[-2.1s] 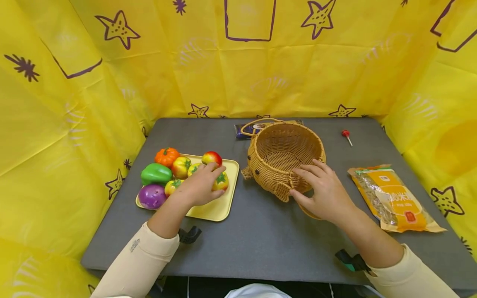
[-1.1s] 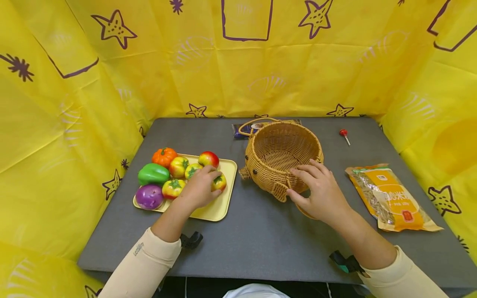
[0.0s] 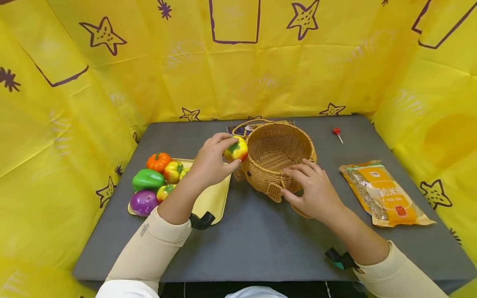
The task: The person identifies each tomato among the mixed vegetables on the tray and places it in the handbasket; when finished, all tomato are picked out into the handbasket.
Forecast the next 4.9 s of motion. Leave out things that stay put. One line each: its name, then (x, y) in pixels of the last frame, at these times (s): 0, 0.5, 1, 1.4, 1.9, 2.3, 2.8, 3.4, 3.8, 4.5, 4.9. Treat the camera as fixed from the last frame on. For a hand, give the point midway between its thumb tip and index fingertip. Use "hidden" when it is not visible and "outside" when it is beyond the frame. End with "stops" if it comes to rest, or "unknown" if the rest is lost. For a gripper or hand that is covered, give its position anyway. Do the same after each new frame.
yellow-red tomato: (236, 149) (259, 143) (267, 151) (269, 171) stops
yellow-red tomato: (203, 164) (203, 164) (203, 164) (203, 164) (203, 164) (203, 164) (206, 164) (209, 160) (221, 149) (254, 139) (269, 152)
left hand: (237, 150) (260, 145) (270, 153) (264, 152) (230, 147) (215, 157) (208, 163) (210, 159) (223, 147) (257, 138) (272, 152)

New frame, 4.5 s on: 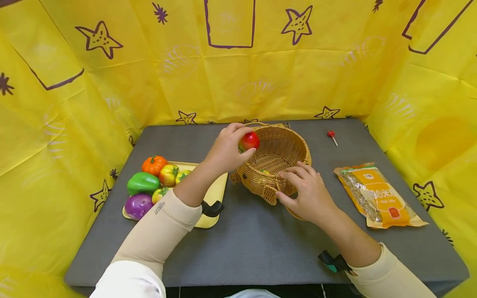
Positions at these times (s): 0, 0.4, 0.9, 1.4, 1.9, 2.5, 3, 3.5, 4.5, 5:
yellow-red tomato: (249, 142) (264, 154) (262, 160) (255, 158) stops
yellow-red tomato: (184, 178) (184, 178) (184, 178) (184, 178) (184, 178) (183, 184) (185, 182) (201, 167) (256, 146) (266, 158)
left hand: (252, 140) (267, 154) (270, 157) (249, 154) (206, 162) (191, 179) (190, 178) (205, 164) (260, 143) (272, 155)

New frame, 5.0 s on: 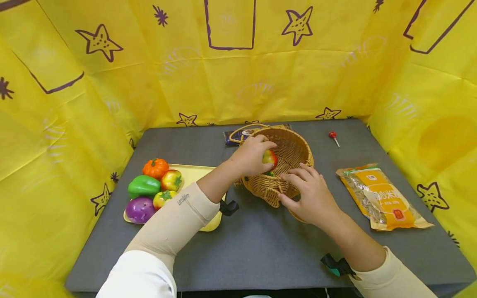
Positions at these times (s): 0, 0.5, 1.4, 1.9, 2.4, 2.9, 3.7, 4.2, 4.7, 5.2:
yellow-red tomato: (268, 159) (276, 167) stops
yellow-red tomato: (164, 199) (164, 199) (164, 199) (165, 204) (168, 205) (186, 191) (237, 151) (264, 153) (259, 161) (251, 168)
left hand: (274, 156) (264, 154) (185, 176) (172, 197) (174, 201) (188, 188) (240, 149) (266, 154) (266, 158) (237, 155)

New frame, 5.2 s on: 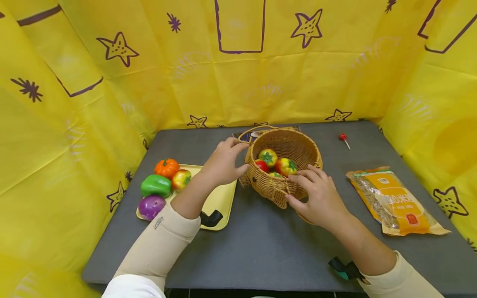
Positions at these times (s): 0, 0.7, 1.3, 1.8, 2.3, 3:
yellow-red tomato: (181, 180) (183, 178) (184, 177) (197, 172) (220, 156) (267, 150)
left hand: (246, 156) (191, 176) (183, 177) (197, 171) (221, 153) (271, 148)

